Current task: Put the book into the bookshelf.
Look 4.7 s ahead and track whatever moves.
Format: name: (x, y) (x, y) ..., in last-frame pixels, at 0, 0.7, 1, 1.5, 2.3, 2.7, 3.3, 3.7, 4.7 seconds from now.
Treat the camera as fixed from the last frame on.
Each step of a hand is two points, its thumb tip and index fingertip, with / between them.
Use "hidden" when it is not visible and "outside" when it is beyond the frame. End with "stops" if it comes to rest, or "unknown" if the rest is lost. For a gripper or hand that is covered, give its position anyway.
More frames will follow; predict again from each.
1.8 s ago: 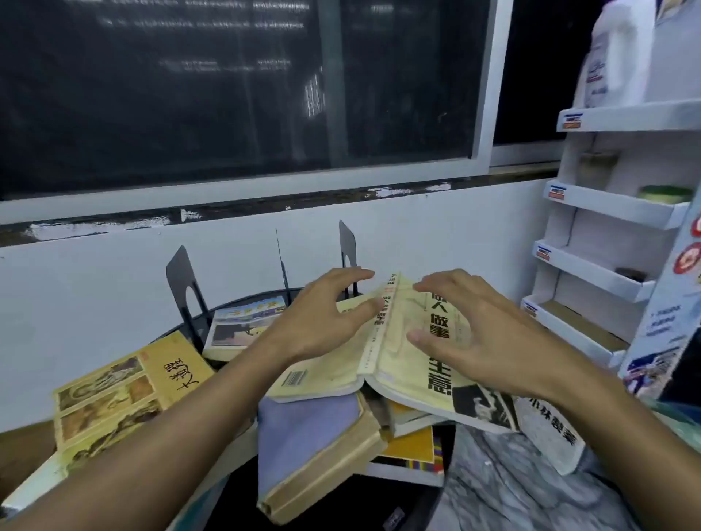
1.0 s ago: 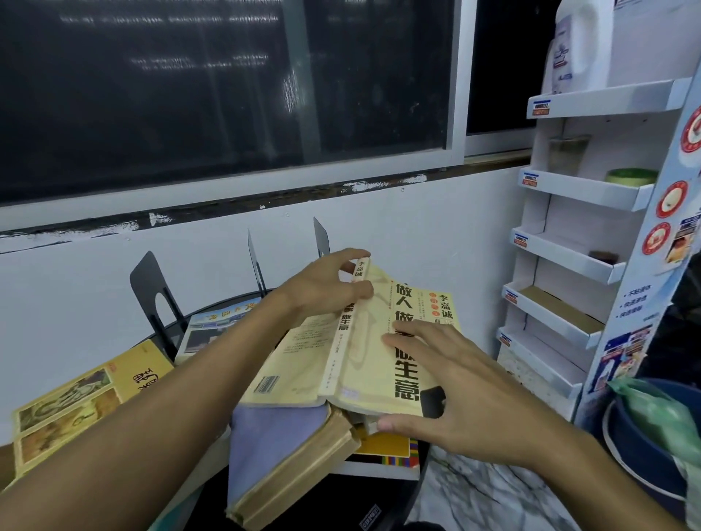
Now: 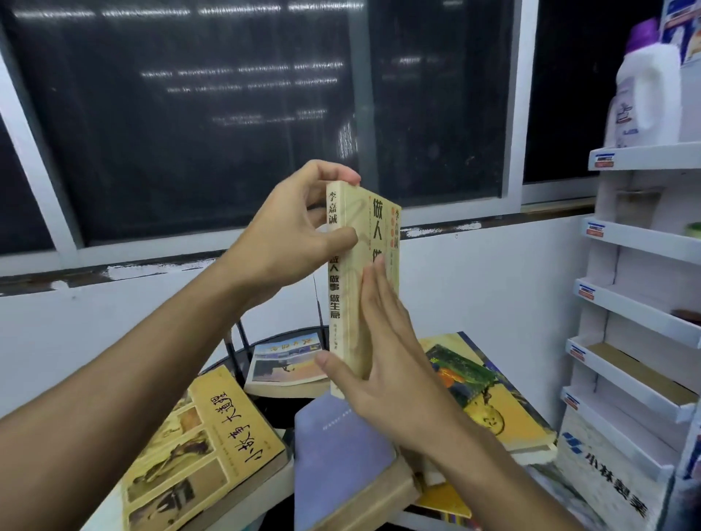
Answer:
cream paperback with black Chinese title: (359, 285) (334, 272) (329, 298) (325, 321) stops
left hand: (349, 237)/(357, 188) (339, 245)/(336, 209) (331, 277)/(327, 243) (327, 310)/(327, 277) (332, 320)/(334, 273) (335, 316)/(332, 267) (310, 372)/(313, 322) (215, 418)/(222, 363) (147, 451)/(149, 413)
right hand: (314, 351)/(370, 256) (328, 318)/(343, 242) (327, 335)/(335, 260) (328, 357)/(328, 285) (333, 353)/(329, 298) (335, 347)/(337, 296) (336, 378)/(332, 327) (234, 446)/(234, 385) outside/(165, 452)

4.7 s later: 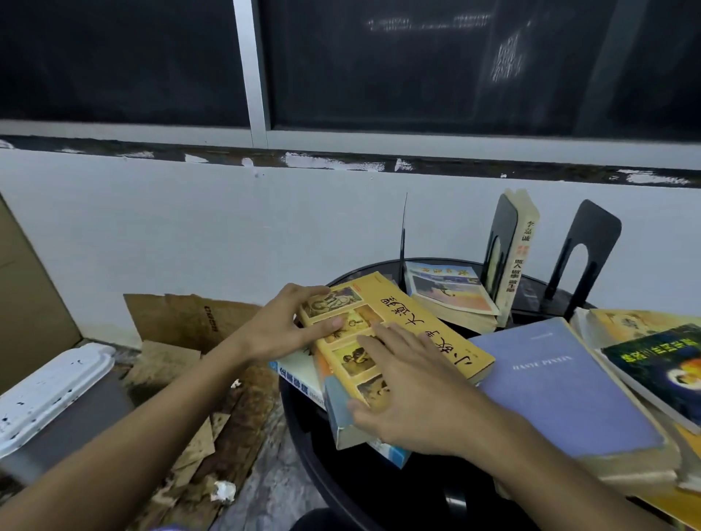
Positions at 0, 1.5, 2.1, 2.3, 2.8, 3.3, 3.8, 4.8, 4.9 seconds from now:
yellow book with picture panels: (383, 339) (443, 274) (671, 155) (691, 136) (598, 198) (574, 229) (565, 245) (569, 216) (569, 216)
left hand: (340, 322)/(333, 290) (426, 288)/(408, 190) (635, 165)/(664, 10) (672, 147)/outside (595, 207)/(611, 119) (569, 240)/(577, 171) (549, 240)/(554, 183) (539, 239)/(540, 167) (524, 239)/(524, 168)
right hand: (351, 399)/(357, 329) (429, 340)/(433, 268) (597, 230)/(641, 135) (619, 203)/(672, 107) (552, 237)/(598, 154) (536, 262)/(575, 179) (534, 274)/(556, 201) (534, 270)/(560, 211) (537, 256)/(569, 200)

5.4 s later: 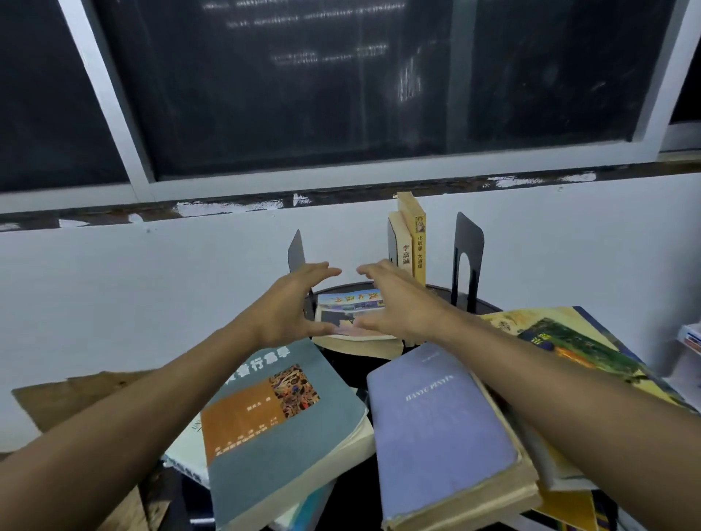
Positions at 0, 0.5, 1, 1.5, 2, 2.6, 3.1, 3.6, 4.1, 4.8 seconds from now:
small blue illustrated paperback: (348, 315) (343, 321) (341, 315) (344, 288) (341, 292) (340, 309) (341, 311) (344, 271) (341, 243) (324, 210)
left hand: (340, 331)/(341, 271) (340, 344)/(345, 306) (339, 345)/(344, 312) (323, 283)/(330, 273) (309, 254)/(313, 237) (328, 251)/(332, 234) (355, 285)/(346, 237) (323, 248)/(326, 188) (309, 203)/(315, 159) (309, 180)/(315, 141)
right hand: (352, 321)/(355, 268) (351, 360)/(347, 315) (364, 343)/(350, 321) (362, 299)/(355, 280) (371, 285)/(368, 284) (342, 282)/(343, 274) (344, 316)/(343, 303) (369, 248)/(356, 240) (388, 212)/(386, 183) (295, 261)/(328, 201)

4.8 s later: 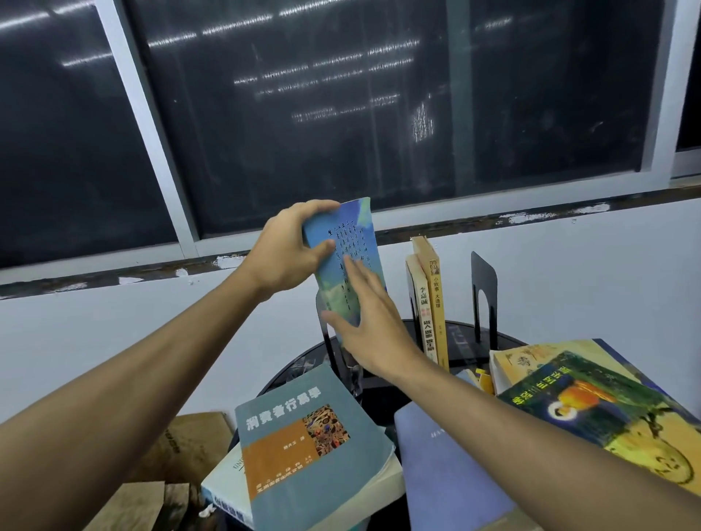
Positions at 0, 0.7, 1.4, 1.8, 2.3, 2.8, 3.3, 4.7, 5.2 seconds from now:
small blue illustrated paperback: (346, 263) (346, 273) (341, 318) (337, 322) (334, 318) (332, 317) (332, 331) stops
thick teal and orange book: (315, 449) (315, 449) (315, 449) (315, 449) (315, 449) (315, 449) (315, 449) (299, 458) (274, 508)
left hand: (332, 238)/(336, 206) (343, 273)/(346, 234) (342, 317)/(338, 282) (342, 312)/(334, 283) (339, 318)/(336, 270) (331, 323)/(330, 276) (304, 346)/(299, 298) (264, 450)/(264, 410) outside/(206, 468)
right hand: (323, 308)/(349, 253) (342, 313)/(350, 260) (340, 347)/(342, 292) (339, 344)/(335, 290) (333, 345)/(342, 294) (334, 343)/(332, 299) (325, 355)/(331, 306) outside/(277, 454) outside/(255, 503)

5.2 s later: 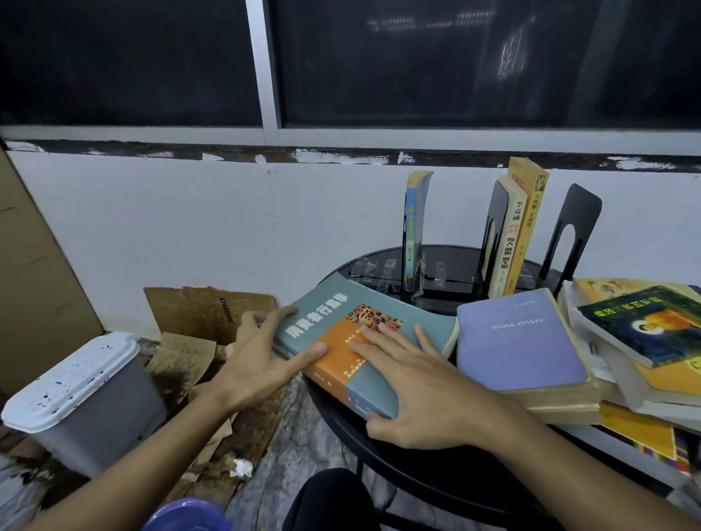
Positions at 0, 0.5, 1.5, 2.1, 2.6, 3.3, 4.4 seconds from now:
thick teal and orange book: (361, 342) (357, 337) (364, 320) (428, 219) (468, 162) (436, 212) (430, 232)
left hand: (318, 356)/(299, 307) (307, 379)/(302, 310) (333, 327)/(313, 272) (436, 198)/(426, 127) (496, 129)/(501, 66) (449, 199)/(459, 158) (437, 207)/(449, 159)
right hand: (360, 414)/(348, 334) (339, 389)/(351, 326) (365, 362)/(368, 305) (434, 267)/(455, 202) (469, 194)/(494, 140) (435, 237)/(450, 194) (427, 262)/(452, 216)

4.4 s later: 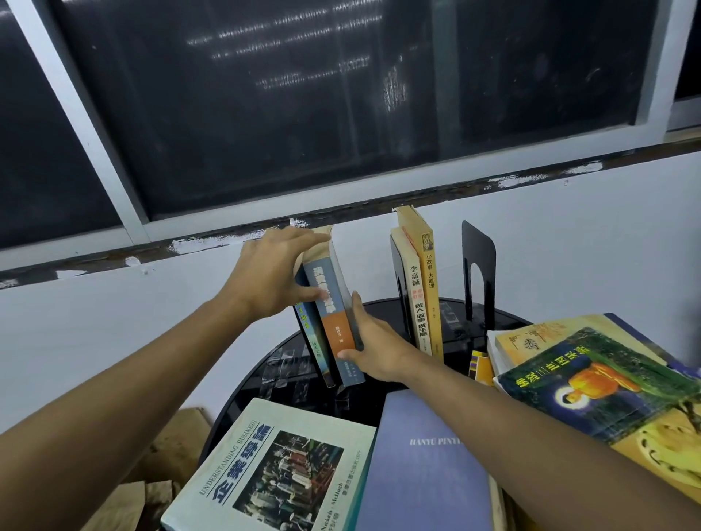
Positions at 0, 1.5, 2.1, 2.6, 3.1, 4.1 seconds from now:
thick teal and orange book: (333, 315) (325, 322) stops
white book with turquoise edge and photo: (279, 476) (279, 476) (279, 476) (288, 463) (292, 458) (285, 448)
left hand: (326, 293)/(324, 235) (307, 316)/(298, 253) (265, 434)/(256, 365) outside/(206, 457) outside/(206, 461) (235, 498)/(217, 409)
right hand: (339, 353)/(354, 289) (325, 352)/(336, 276) (285, 477)/(285, 376) outside/(259, 485) outside/(267, 488) outside/(249, 441)

